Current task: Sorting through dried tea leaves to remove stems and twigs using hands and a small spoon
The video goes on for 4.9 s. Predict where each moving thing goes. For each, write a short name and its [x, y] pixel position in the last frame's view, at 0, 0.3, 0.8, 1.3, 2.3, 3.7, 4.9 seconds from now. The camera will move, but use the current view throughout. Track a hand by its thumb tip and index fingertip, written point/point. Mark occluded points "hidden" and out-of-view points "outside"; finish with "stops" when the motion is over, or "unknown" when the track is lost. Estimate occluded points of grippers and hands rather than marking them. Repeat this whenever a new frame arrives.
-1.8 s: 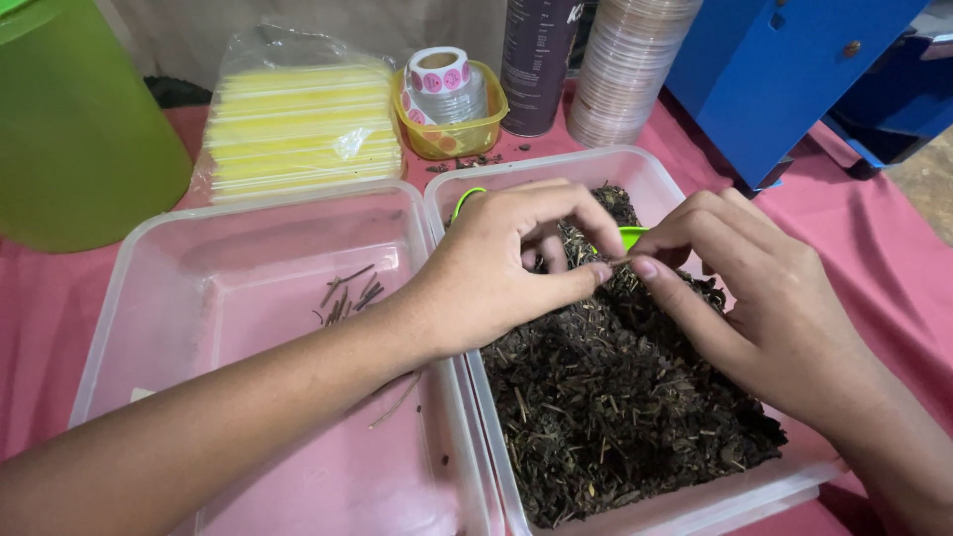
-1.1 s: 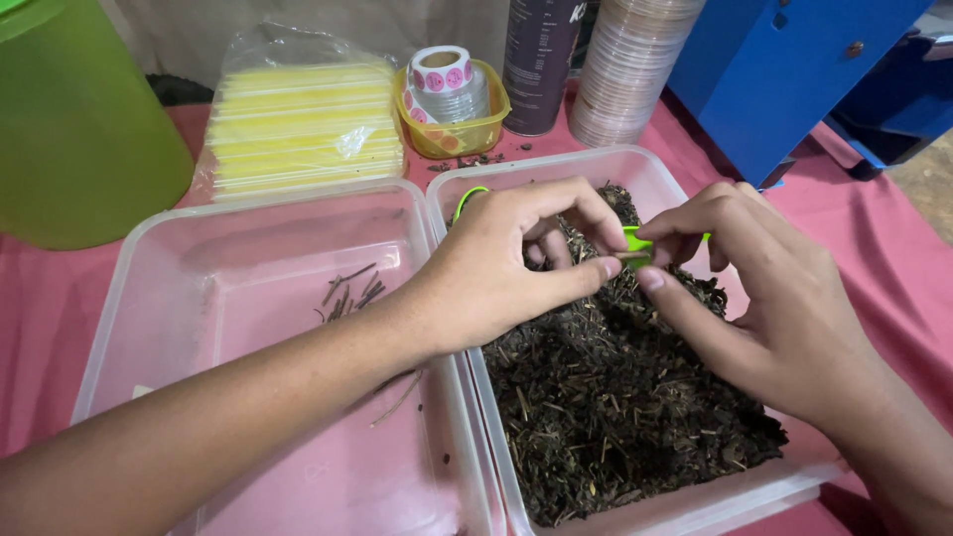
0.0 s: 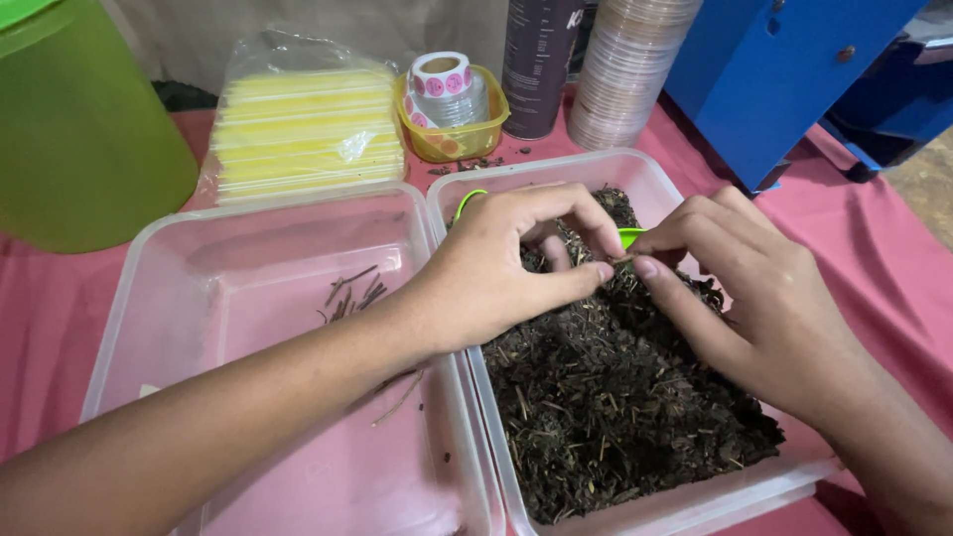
left hand: [607, 272]/[613, 256] [613, 261]/[611, 249] [612, 271]/[608, 252] [612, 272]/[611, 252] [613, 286]/[610, 246] [615, 271]/[610, 256] [620, 287]/[613, 274]
right hand: [640, 267]/[642, 261] [640, 260]/[635, 251] [641, 264]/[640, 261] [637, 268]/[634, 256] [627, 286]/[630, 258] [640, 276]/[645, 253] [628, 291]/[630, 273]

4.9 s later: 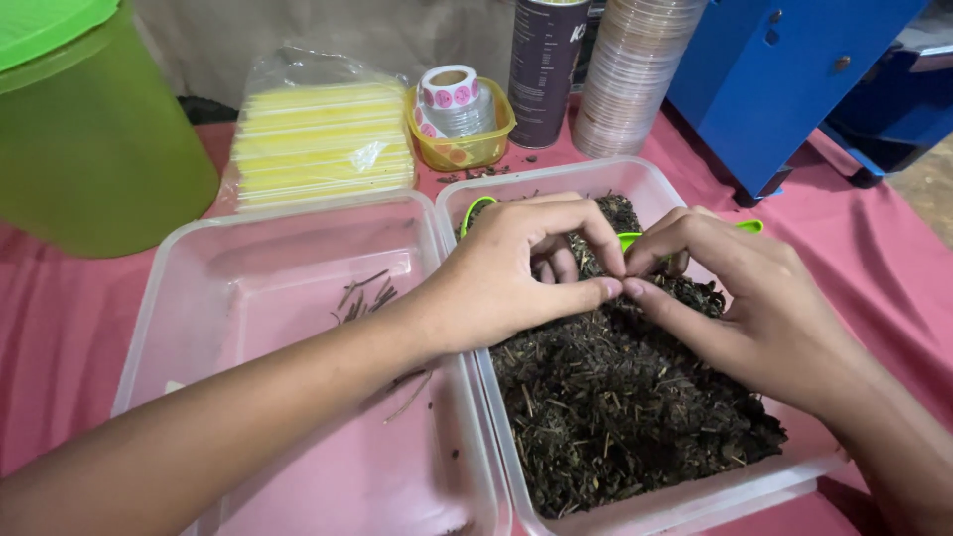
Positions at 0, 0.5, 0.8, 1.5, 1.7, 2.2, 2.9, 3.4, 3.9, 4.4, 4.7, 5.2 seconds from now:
green plastic spoon: [631, 240] [631, 240] [631, 240] [631, 240] [631, 240] [631, 240] [673, 246] [671, 250] [679, 245] [683, 265] [680, 279] [690, 266]
left hand: [621, 288]/[614, 276] [617, 297]/[618, 281] [493, 382]/[496, 367] [344, 381]/[325, 373] [367, 392]/[348, 387] [569, 399]/[572, 380] [634, 297]/[645, 270] [636, 311]/[644, 281] [618, 307]/[639, 278] [613, 306]/[628, 276] [622, 304]/[627, 271] [619, 288]/[628, 246]
right hand: [629, 293]/[632, 276] [632, 293]/[638, 285] [510, 371]/[528, 349] [401, 345]/[384, 319] [417, 316]/[391, 265] [684, 246]/[700, 219] [722, 230]/[726, 244] [699, 245]/[708, 248] [718, 247]/[731, 240] [718, 266]/[723, 261] [707, 276]/[695, 273] [746, 260]/[721, 230]

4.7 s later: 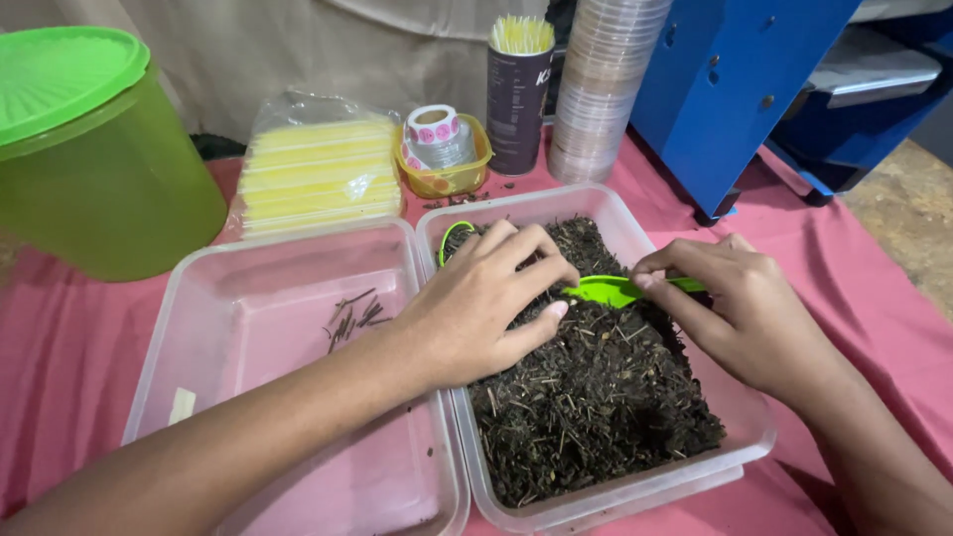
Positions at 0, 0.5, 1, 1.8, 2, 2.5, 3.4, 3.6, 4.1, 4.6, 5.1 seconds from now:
green plastic spoon: [622, 289] [619, 276] [665, 371] [621, 257] [633, 242] [612, 263] [653, 303] [635, 293] [586, 265] [588, 234] [531, 243]
left hand: [565, 311]/[571, 282] [559, 296]/[567, 261] [559, 303]/[568, 265] [561, 309]/[567, 269] [560, 308]/[567, 272] [560, 308]/[566, 276] [560, 308]/[564, 283] [556, 296]/[556, 273] [529, 256]/[531, 264] [479, 229]/[513, 246] [479, 224]/[506, 237]
right hand: [643, 286]/[637, 284] [674, 271]/[653, 246] [710, 354]/[705, 376] [680, 266]/[667, 230] [685, 251]/[678, 218] [652, 266]/[675, 265] [638, 310]/[654, 327] [629, 305]/[632, 297] [666, 252]/[650, 231] [669, 237]/[646, 213] [598, 234]/[588, 231]

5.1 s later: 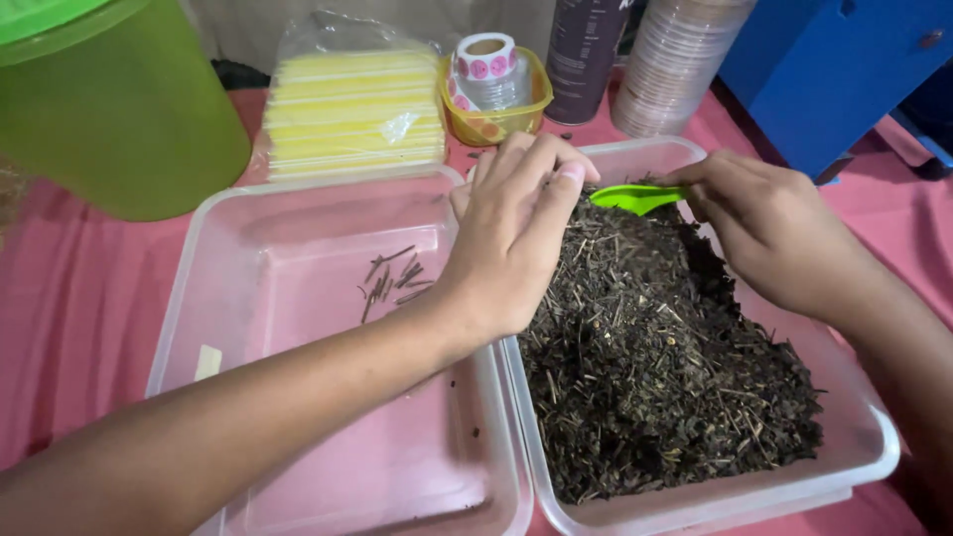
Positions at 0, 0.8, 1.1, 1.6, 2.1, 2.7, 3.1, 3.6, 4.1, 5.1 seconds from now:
green plastic spoon: [646, 197] [635, 239] [649, 238] [659, 238] [678, 232] [686, 199] [663, 216] stops
thin tan tea stem: hidden [610, 273] [621, 267] [617, 290] [649, 237] [622, 223] [620, 221] [651, 243] [651, 251] [650, 243]
left hand: [572, 169]/[594, 188] [582, 171]/[596, 192] [625, 274]/[611, 258] [619, 307]/[617, 285] [636, 250]/[638, 244] [622, 228]/[616, 218] [632, 227]/[614, 223] [654, 249]/[641, 243] [657, 256]/[651, 246] [644, 238]/[636, 233]
right hand: [693, 192]/[676, 188] [694, 222]/[637, 225] [691, 229]/[641, 221] [689, 229]/[642, 223] [700, 215]/[661, 224] [749, 188]/[702, 178] [728, 204]/[707, 198] [676, 248]/[672, 248] [677, 262]/[669, 255] [675, 261]/[673, 247]

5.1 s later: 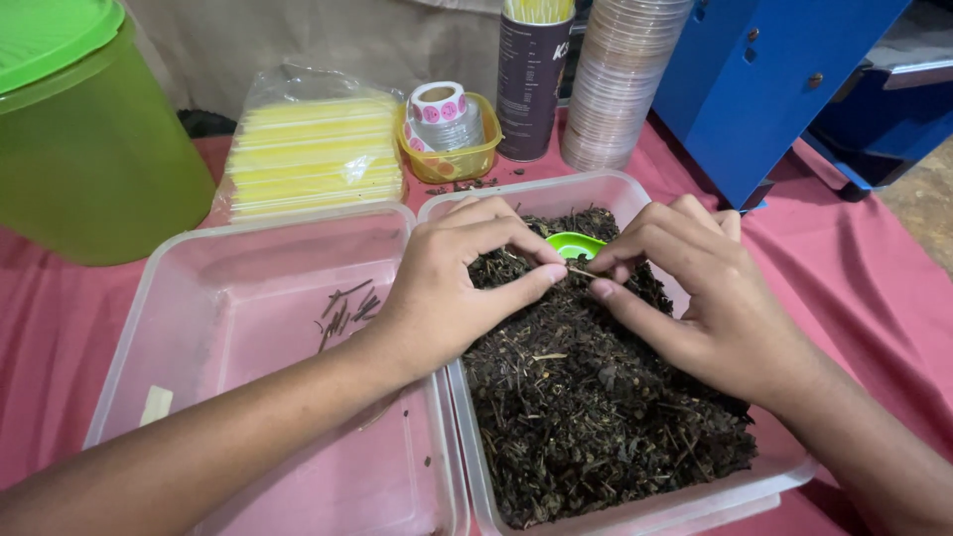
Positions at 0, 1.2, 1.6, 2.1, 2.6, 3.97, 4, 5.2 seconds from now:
left hand: [564, 269]/[555, 264] [564, 278]/[558, 273] [564, 281]/[552, 275] [564, 281]/[552, 279] [564, 285]/[551, 276] [564, 286]/[558, 282] [564, 288]/[558, 282] [559, 306]/[588, 275]

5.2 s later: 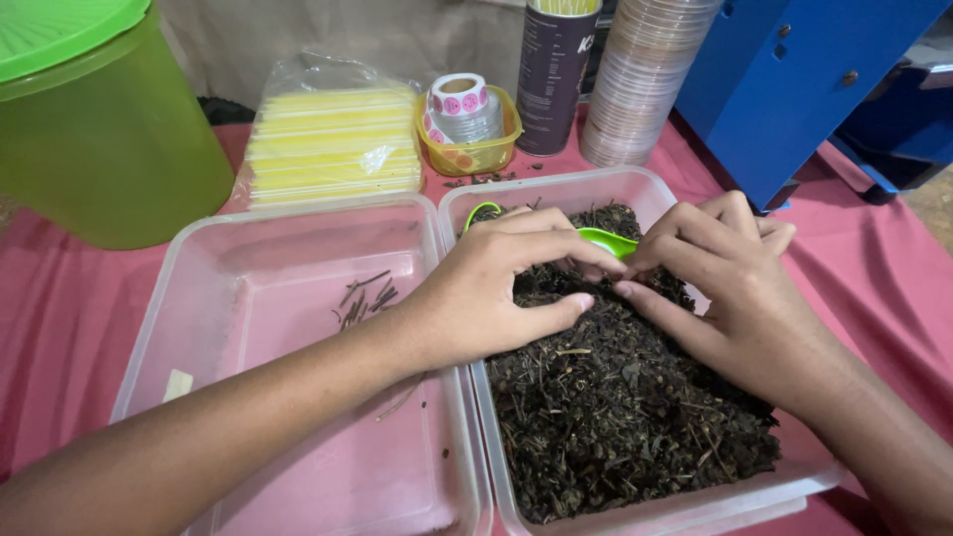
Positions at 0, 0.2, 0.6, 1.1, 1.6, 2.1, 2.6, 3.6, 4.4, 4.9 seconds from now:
left hand: [589, 300]/[621, 269] [584, 303]/[619, 277] [586, 292]/[605, 271] [592, 298]/[623, 270] [590, 292]/[628, 257] [595, 305]/[640, 252] [596, 313]/[645, 264] [596, 318]/[636, 278] [590, 304]/[630, 276] [591, 308]/[627, 281]
right hand: [622, 293]/[626, 278] [623, 293]/[625, 276] [624, 286]/[630, 276] [631, 280]/[640, 273] [650, 262]/[653, 251] [646, 264]/[659, 254] [641, 274]/[666, 262] [637, 285]/[670, 279] [640, 289]/[661, 276] [628, 294]/[637, 278]

